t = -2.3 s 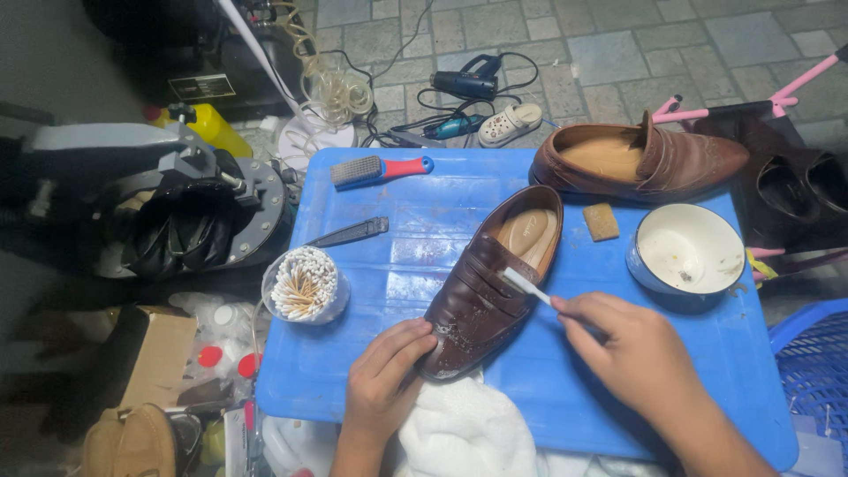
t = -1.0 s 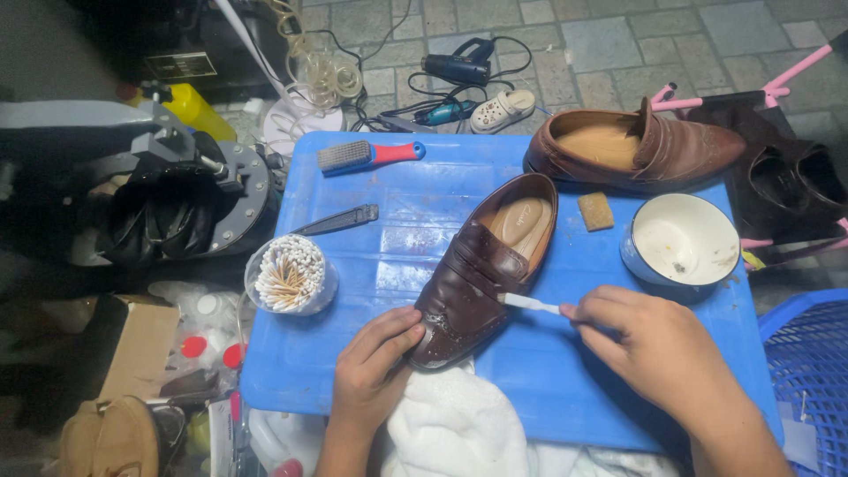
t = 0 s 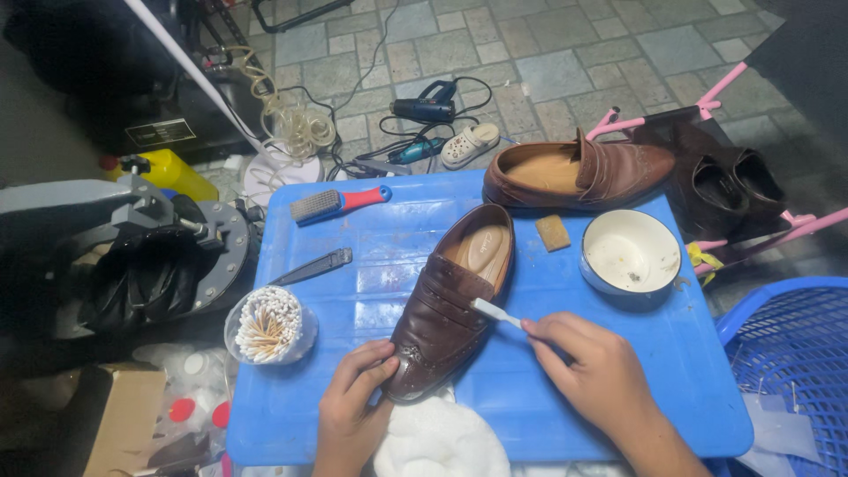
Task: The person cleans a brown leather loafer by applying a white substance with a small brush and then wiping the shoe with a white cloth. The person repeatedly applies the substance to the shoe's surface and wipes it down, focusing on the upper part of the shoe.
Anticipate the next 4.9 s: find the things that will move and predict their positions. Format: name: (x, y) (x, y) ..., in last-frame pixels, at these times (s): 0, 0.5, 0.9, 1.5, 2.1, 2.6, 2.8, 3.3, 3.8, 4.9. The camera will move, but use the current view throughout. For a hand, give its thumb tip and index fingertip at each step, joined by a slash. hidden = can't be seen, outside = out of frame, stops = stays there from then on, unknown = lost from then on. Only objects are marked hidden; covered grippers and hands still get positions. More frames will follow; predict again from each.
small white toothbrush: (513, 321) (514, 302) (669, 270) (653, 246) (509, 295) (492, 279) (515, 292) (512, 290) (490, 304) (487, 281)
left hand: (396, 383)/(395, 361) (391, 383)/(391, 361) (361, 367)/(380, 344) (439, 257)/(446, 264) (443, 261)/(454, 269) (423, 235)/(460, 250) (424, 238)/(459, 250) (422, 240)/(459, 249) (439, 256)/(458, 263) (432, 331)/(438, 292)
right hand: (532, 344)/(529, 330) (541, 326)/(532, 309) (691, 291)/(689, 273) (674, 274)/(671, 255) (537, 316)/(523, 296) (524, 304)/(511, 283) (547, 310)/(533, 291) (545, 309)/(533, 292) (522, 321)/(511, 302) (530, 275)/(481, 269)

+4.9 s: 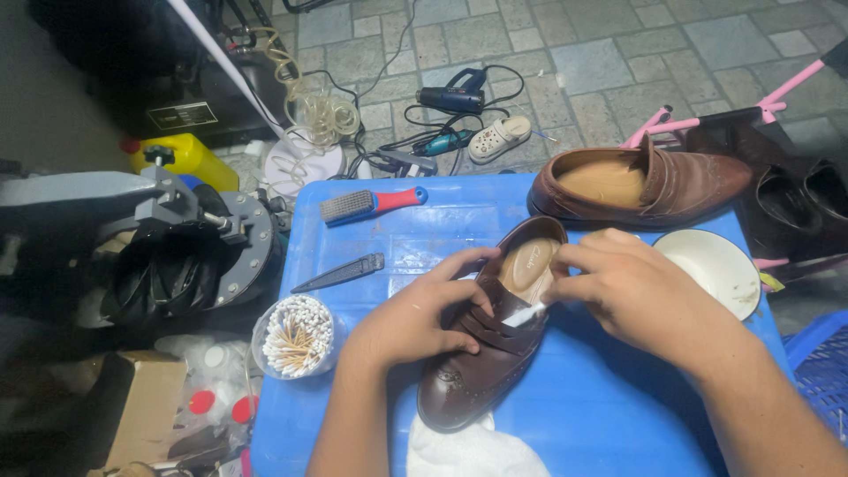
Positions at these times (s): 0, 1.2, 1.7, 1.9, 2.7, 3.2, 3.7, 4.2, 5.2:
dark brown leather loafer: (496, 325) (497, 328) (498, 326) (499, 326) (493, 323) (495, 324) (486, 321) (481, 309) (485, 297)
small white toothbrush: (538, 309) (548, 312) (525, 336) (527, 347) (538, 329) (527, 319) (556, 316) (710, 282) (490, 371)
left hand: (475, 358)/(483, 317) (487, 281)/(500, 283) (489, 272)/(499, 276) (488, 274)/(499, 278) (483, 270)/(492, 282) (485, 269)/(496, 284) (476, 265)/(487, 277) (469, 265)/(477, 276) (468, 249)/(479, 259)
right hand: (586, 306)/(533, 296) (568, 351)/(560, 325) (551, 370)/(532, 341) (563, 371)/(541, 341) (561, 361)/(551, 335) (554, 351)/(545, 328) (586, 347)/(580, 324) (739, 296)/(725, 289) (531, 394)/(513, 365)

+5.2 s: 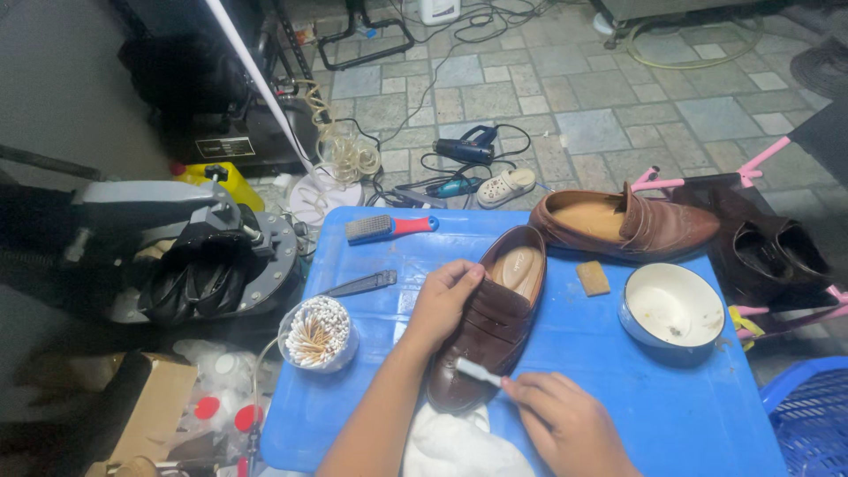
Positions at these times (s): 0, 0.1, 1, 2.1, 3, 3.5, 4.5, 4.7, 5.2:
small white toothbrush: (494, 380) (512, 365) (511, 370) (479, 423) (667, 326) (695, 324) (530, 346) (530, 332) (541, 311)
right hand: (532, 403)/(516, 375) (535, 401)/(521, 375) (531, 410)/(522, 388) (510, 452)/(496, 421) (697, 362)/(691, 339) (719, 330)/(711, 331) (551, 372)/(544, 351) (550, 360)/(543, 342) (557, 337)/(552, 318)

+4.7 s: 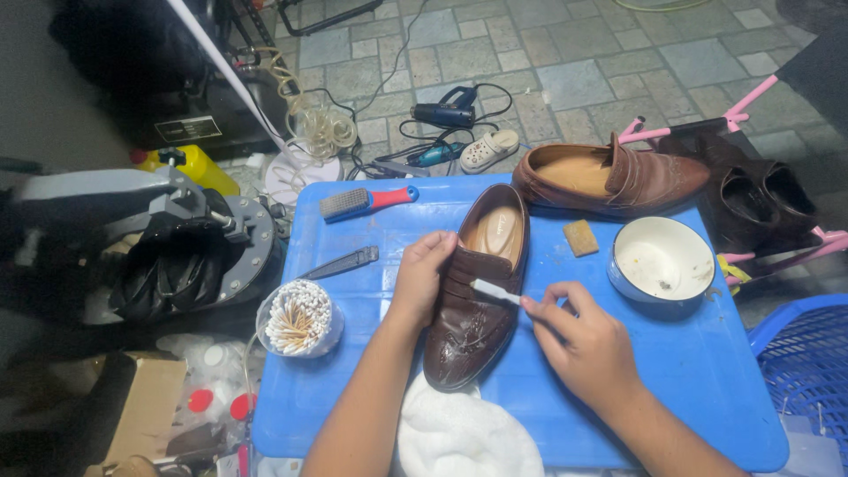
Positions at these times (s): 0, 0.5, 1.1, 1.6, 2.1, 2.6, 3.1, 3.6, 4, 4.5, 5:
small white toothbrush: (511, 298) (522, 276) (534, 294) (517, 303) (521, 307) (530, 313) (516, 304) (507, 353) (644, 277) (682, 271) (656, 248)
left hand: (450, 236)/(458, 252) (460, 242)/(471, 256) (464, 244)/(472, 254) (466, 246)/(466, 253) (469, 249)/(466, 256) (458, 243)/(467, 257) (434, 242)/(473, 238) (461, 242)/(472, 254) (456, 242)/(467, 256) (475, 257)/(474, 249) (484, 262)/(490, 249)
right hand: (534, 325)/(526, 308) (539, 301)/(533, 283) (555, 312)/(550, 295) (537, 327)/(531, 311) (540, 331)/(534, 315) (553, 336)/(543, 317) (542, 335)/(530, 309) (534, 377)/(526, 355) (667, 311)/(667, 288) (716, 290)/(719, 288) (689, 275)/(679, 256)

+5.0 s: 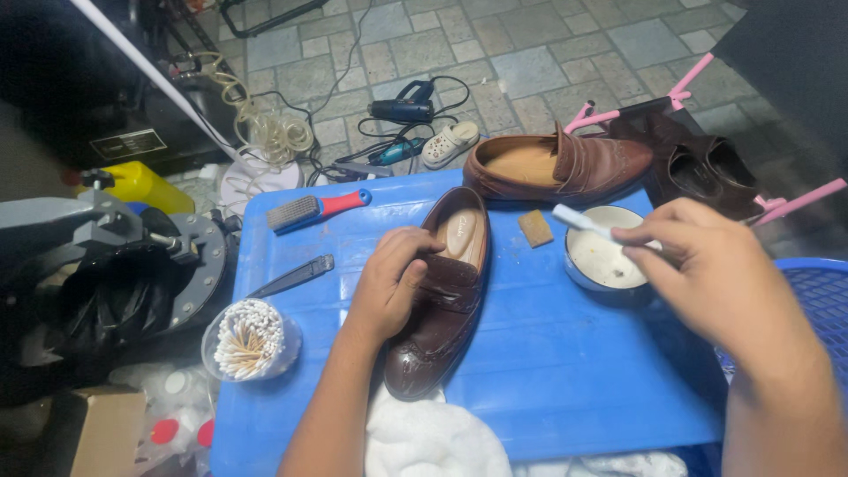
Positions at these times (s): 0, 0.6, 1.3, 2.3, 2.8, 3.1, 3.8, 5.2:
dark brown leather loafer: (441, 291) (435, 290) (437, 291) (439, 294) (437, 290) (432, 291) (427, 311) (417, 307)
small white toothbrush: (600, 231) (480, 279) (491, 278) (480, 283) (482, 318) (466, 349) (628, 257) (463, 314)
left hand: (428, 262)/(438, 247) (394, 238)/(426, 257) (402, 235)/(431, 261) (425, 245)/(435, 259) (410, 236)/(427, 232) (398, 232)/(421, 233) (419, 258)/(429, 250) (389, 255)/(405, 258)
right hand: (633, 256)/(622, 237) (512, 294)/(496, 278) (513, 297)/(506, 284) (503, 291)/(506, 276) (511, 333)/(512, 321) (491, 363)/(492, 350) (643, 266)/(659, 272) (479, 336)/(481, 323)

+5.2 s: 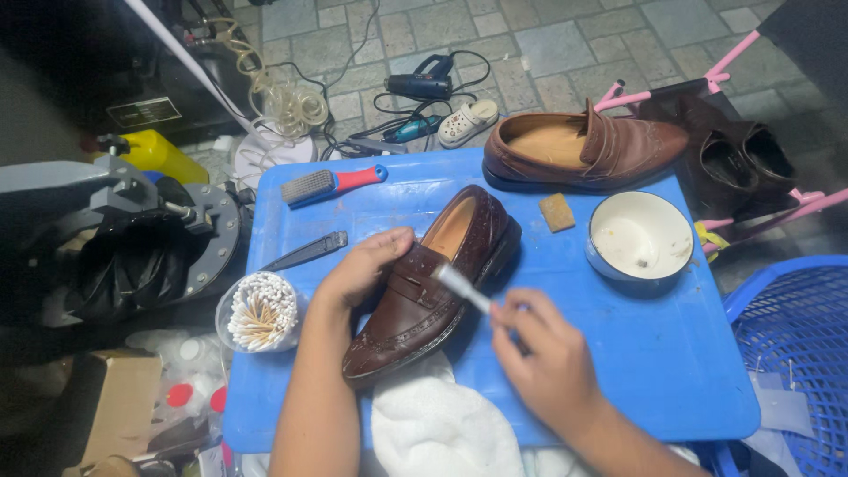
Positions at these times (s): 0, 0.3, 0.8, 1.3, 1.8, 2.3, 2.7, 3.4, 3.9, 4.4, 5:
dark brown leather loafer: (431, 290) (433, 288) (431, 272) (436, 272) (433, 266) (438, 267) (436, 269) (440, 278) stops
small white toothbrush: (480, 301) (505, 296) (427, 365) (444, 365) (437, 373) (474, 356) (487, 316) (438, 374) (657, 242) (657, 255) (453, 329)
left hand: (405, 236)/(422, 240) (408, 236)/(424, 241) (407, 221)/(422, 230) (409, 219)/(419, 233) (404, 217)/(418, 223) (409, 219)/(413, 227) (407, 218)/(419, 227) (418, 226)/(422, 235) (420, 233)/(425, 239) stops
right hand: (495, 324)/(498, 311) (521, 326)/(522, 314) (457, 384)/(456, 367) (471, 384)/(470, 368) (459, 397)/(458, 381) (495, 375)/(498, 369) (505, 336)/(509, 330) (459, 379)/(469, 379) (687, 270)/(689, 251) (689, 276)/(683, 266) (478, 357)/(473, 339)

